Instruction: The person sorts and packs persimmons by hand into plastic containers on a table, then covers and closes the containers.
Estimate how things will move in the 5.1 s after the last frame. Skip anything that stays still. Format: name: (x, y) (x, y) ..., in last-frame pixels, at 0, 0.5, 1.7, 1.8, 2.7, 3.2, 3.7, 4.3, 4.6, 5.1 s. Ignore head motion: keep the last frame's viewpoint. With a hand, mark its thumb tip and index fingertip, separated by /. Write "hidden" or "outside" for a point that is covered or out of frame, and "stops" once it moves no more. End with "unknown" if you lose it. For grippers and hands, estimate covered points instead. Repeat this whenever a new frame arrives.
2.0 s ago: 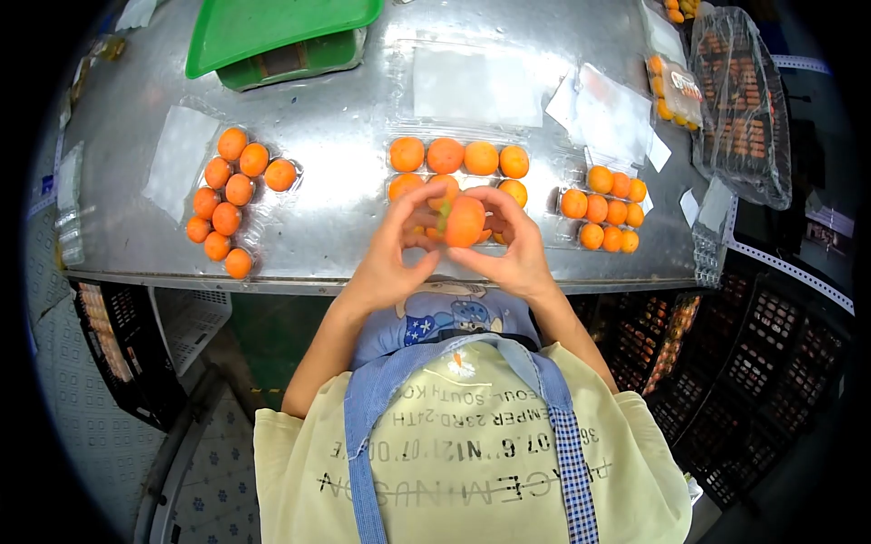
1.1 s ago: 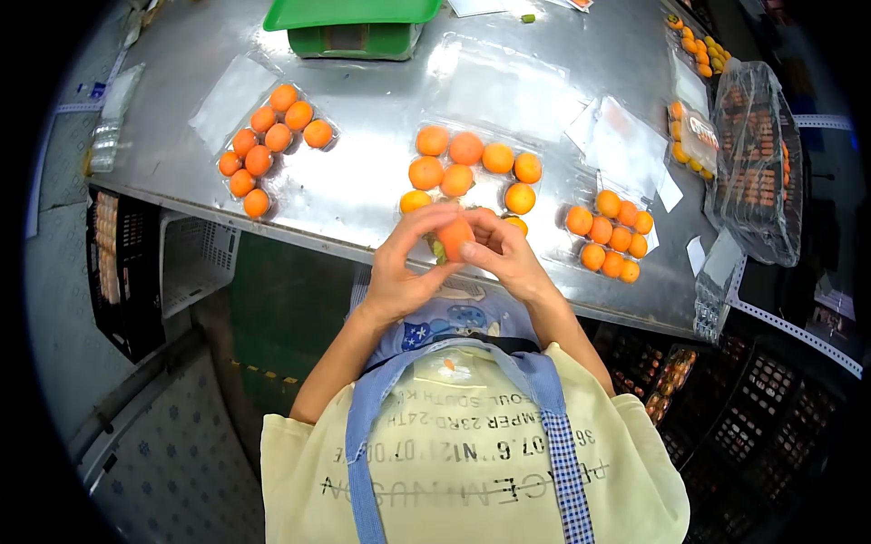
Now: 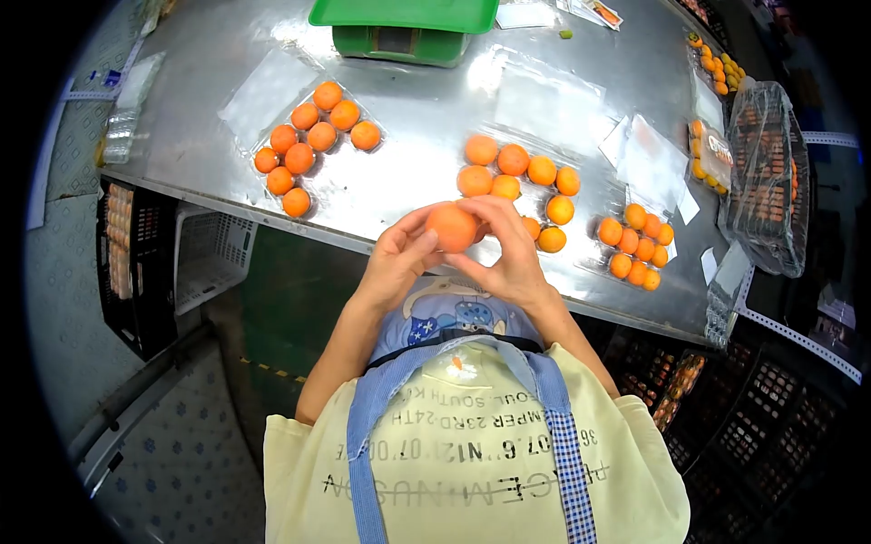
orange persimmon: (450, 227) (388, 187) (329, 158) (332, 159) (340, 156) stops
reddish-orange persimmon: (513, 159) (513, 159) (513, 159) (513, 159) (513, 157) (526, 151) (482, 178) (472, 199) (522, 166) (511, 158)
left hand: (434, 231)/(443, 204) (371, 183)/(379, 173) (283, 204)/(286, 197) (285, 200)/(289, 193) (378, 186)/(382, 180) (426, 197)/(421, 171) (485, 205)/(482, 151) (473, 206)/(473, 182) (463, 193)/(461, 176) (430, 189)/(433, 181)
right hand: (457, 252)/(466, 204) (384, 205)/(392, 163) (338, 161)/(319, 145) (341, 159)/(321, 143) (510, 165)/(516, 140) (529, 147)/(534, 130) (505, 176)/(495, 161) (473, 221)/(489, 175) (517, 185)/(532, 150) (525, 166)/(513, 144)

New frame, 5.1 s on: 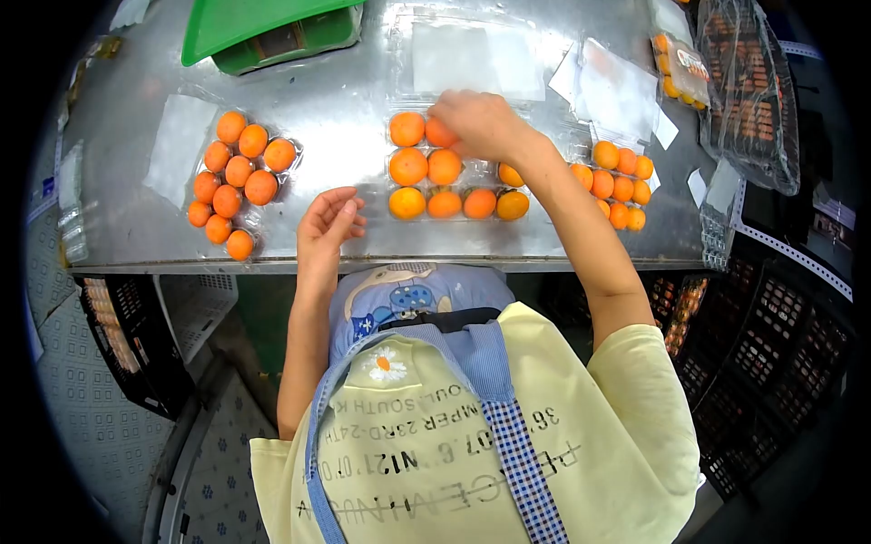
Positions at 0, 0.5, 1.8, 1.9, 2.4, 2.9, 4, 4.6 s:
orange persimmon: (479, 203) (479, 203) (429, 217) (429, 217) (426, 219) (441, 212) (246, 223) (256, 214)
left hand: (351, 205)/(355, 191) (361, 204)/(365, 191) (447, 256)/(433, 192) (447, 258)/(432, 193) (429, 249)/(421, 203) (429, 263)/(416, 206) (185, 281)/(181, 275) (169, 186)/(177, 191)
right hand: (460, 134)/(439, 114) (499, 204)/(494, 176) (450, 231)/(447, 218) (453, 229)/(450, 217) (427, 261)/(441, 199) (439, 249)/(442, 187) (248, 238)/(226, 215) (280, 211)/(289, 205)

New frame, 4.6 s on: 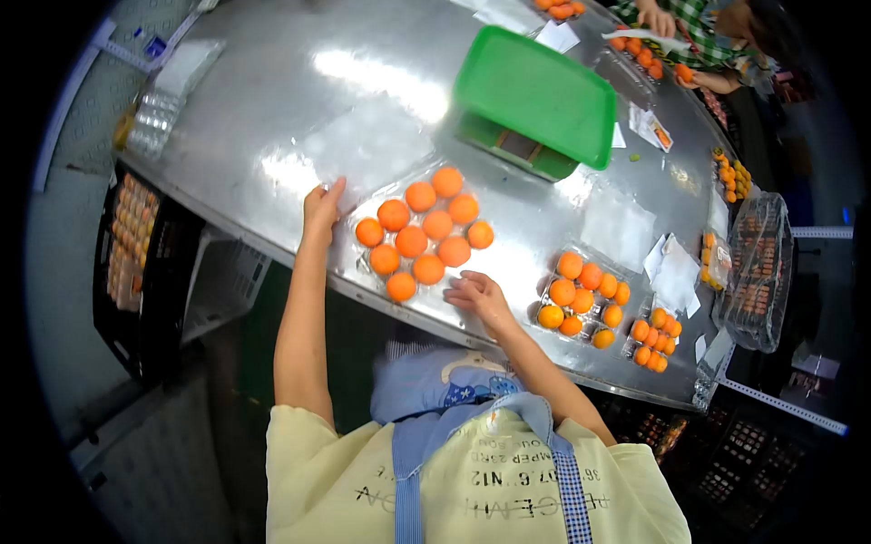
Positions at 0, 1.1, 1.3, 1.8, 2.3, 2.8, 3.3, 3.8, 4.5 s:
orange persimmon: (453, 250) outside outside (467, 8) (462, 19) stops
orange persimmon: (429, 268) (431, 20) outside (464, 26) (457, 31) (457, 31) hidden hidden hidden
clear plastic clamshell of persimmons: (397, 193) outside outside (405, 4) (409, 11) stops
left hand: (344, 181)/(340, 190) outside outside (372, 10)/(370, 14) (363, 36)/(359, 45) (453, 231)/(453, 228) (549, 276)/(543, 262) (551, 287)/(547, 278) (550, 281)/(547, 272)
right hand: (463, 280)/(462, 277) (466, 12)/(469, 14) outside (478, 16)/(480, 19) outside (675, 313)/(673, 308) (642, 360)/(642, 353) (646, 348)/(645, 343) (610, 351)/(627, 337)

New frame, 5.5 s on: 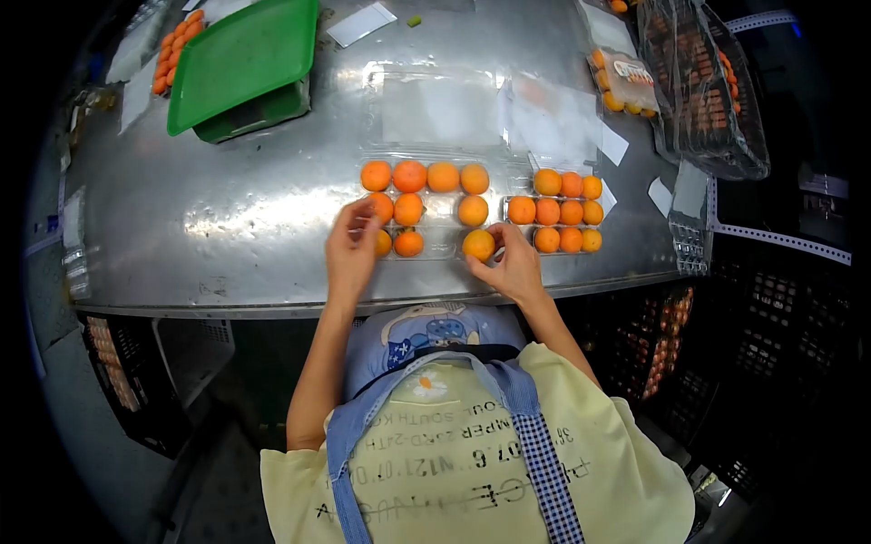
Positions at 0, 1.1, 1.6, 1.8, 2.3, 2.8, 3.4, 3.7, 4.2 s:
yellow-orange persimmon: (478, 245) (457, 248) (457, 243) (460, 248) (477, 246) (469, 242) stops
left hand: (379, 219)/(372, 201) (440, 234)/(461, 231) (469, 268)/(453, 223) (464, 268)/(460, 226) (360, 238)/(348, 220) (355, 244)/(358, 234) stops
right hand: (472, 257)/(491, 232) (465, 273)/(475, 223) (478, 252)/(476, 222) (468, 258)/(467, 228) (481, 261)/(488, 230) (473, 257)/(476, 229) (457, 194)/(464, 170) (437, 188)/(440, 155) (410, 258)/(400, 232)

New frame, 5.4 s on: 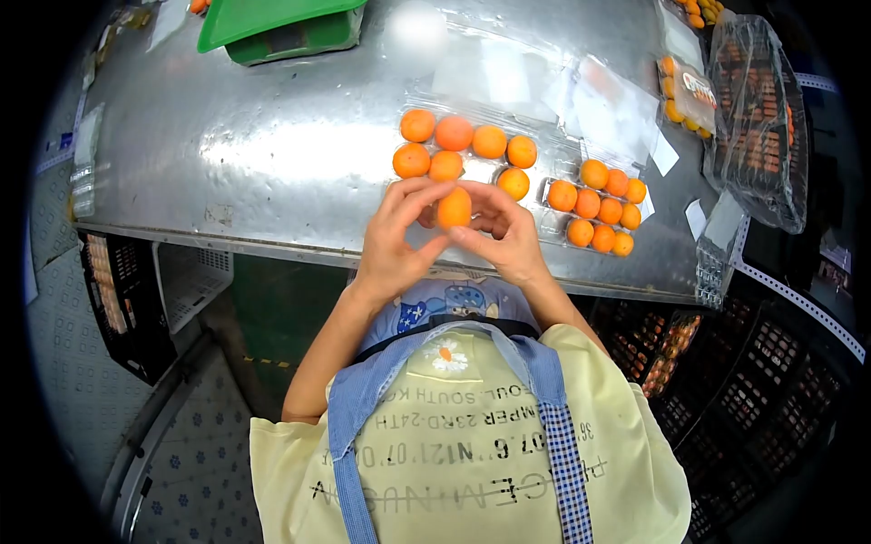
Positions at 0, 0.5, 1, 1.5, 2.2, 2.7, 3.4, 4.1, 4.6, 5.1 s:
orange persimmon: (453, 208) (463, 205) (453, 208) (572, 158) (568, 163) stops
orange persimmon: (445, 166) (445, 166) (445, 166) (445, 166) (445, 166) (445, 166) (453, 185) (458, 215) stops
left hand: (449, 237)/(450, 187) (450, 240)/(444, 178) (439, 217)/(439, 171) (459, 219)/(459, 188) (445, 216)/(448, 198) (386, 198)/(388, 184) (412, 196)/(421, 178) (435, 208)/(445, 184) (462, 249)/(439, 183) (451, 224)/(442, 196)
right hand: (454, 230)/(459, 183) (462, 232)/(475, 180) (459, 238)/(475, 187) (568, 175)/(583, 148) (576, 178)/(578, 152) (461, 188)/(470, 157) (451, 209)/(470, 166) (460, 246)/(461, 186) (467, 240)/(474, 182) (461, 246)/(463, 191)

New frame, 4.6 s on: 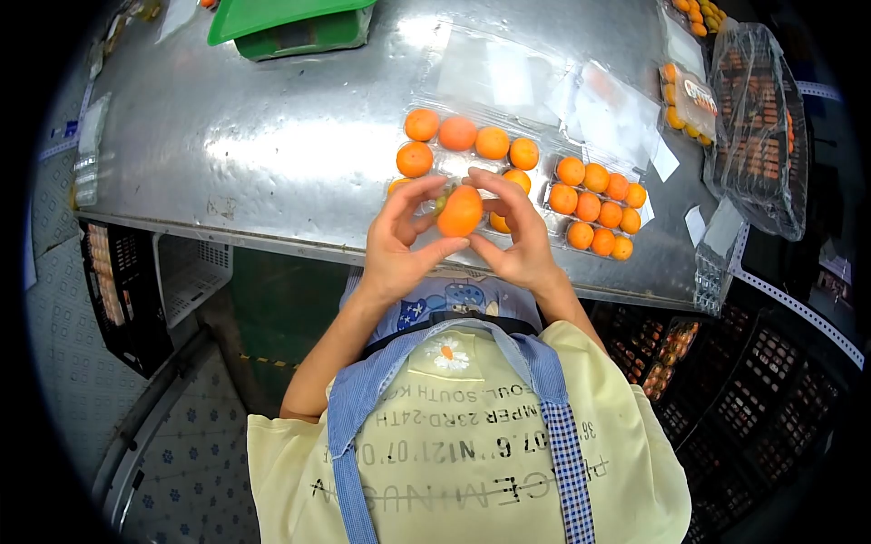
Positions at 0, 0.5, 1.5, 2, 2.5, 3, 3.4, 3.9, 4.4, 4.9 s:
orange persimmon: (570, 170) (570, 170) (570, 170) (570, 170) (570, 170) (570, 170) (570, 170) (587, 167) (549, 114) outside
orange persimmon: (460, 211) (458, 210) (561, 223) (557, 230) (557, 229) (559, 229) (559, 229) (558, 222) (523, 201) (218, 42)
clear plastic clamshell of persimmons: (607, 158) (607, 158) (607, 158) (607, 158) (607, 158) (607, 158) (604, 165) (622, 169) (612, 102) outside
left hand: (463, 244)/(443, 179) (453, 219)/(445, 192) (459, 214)/(460, 205) (476, 242)/(476, 234) (494, 248)/(493, 240) (546, 163)/(541, 148) (573, 113)/(556, 100) (609, 107)/(593, 109) (569, 6)/(547, 16) unknown
right hand: (469, 236)/(476, 178) (462, 242)/(466, 187) (557, 238)/(577, 207) (553, 242)/(577, 221) (555, 241)/(576, 224) (649, 249)/(654, 242) (629, 252)/(625, 244) (630, 258)/(630, 255) (643, 231)/(642, 223) outside

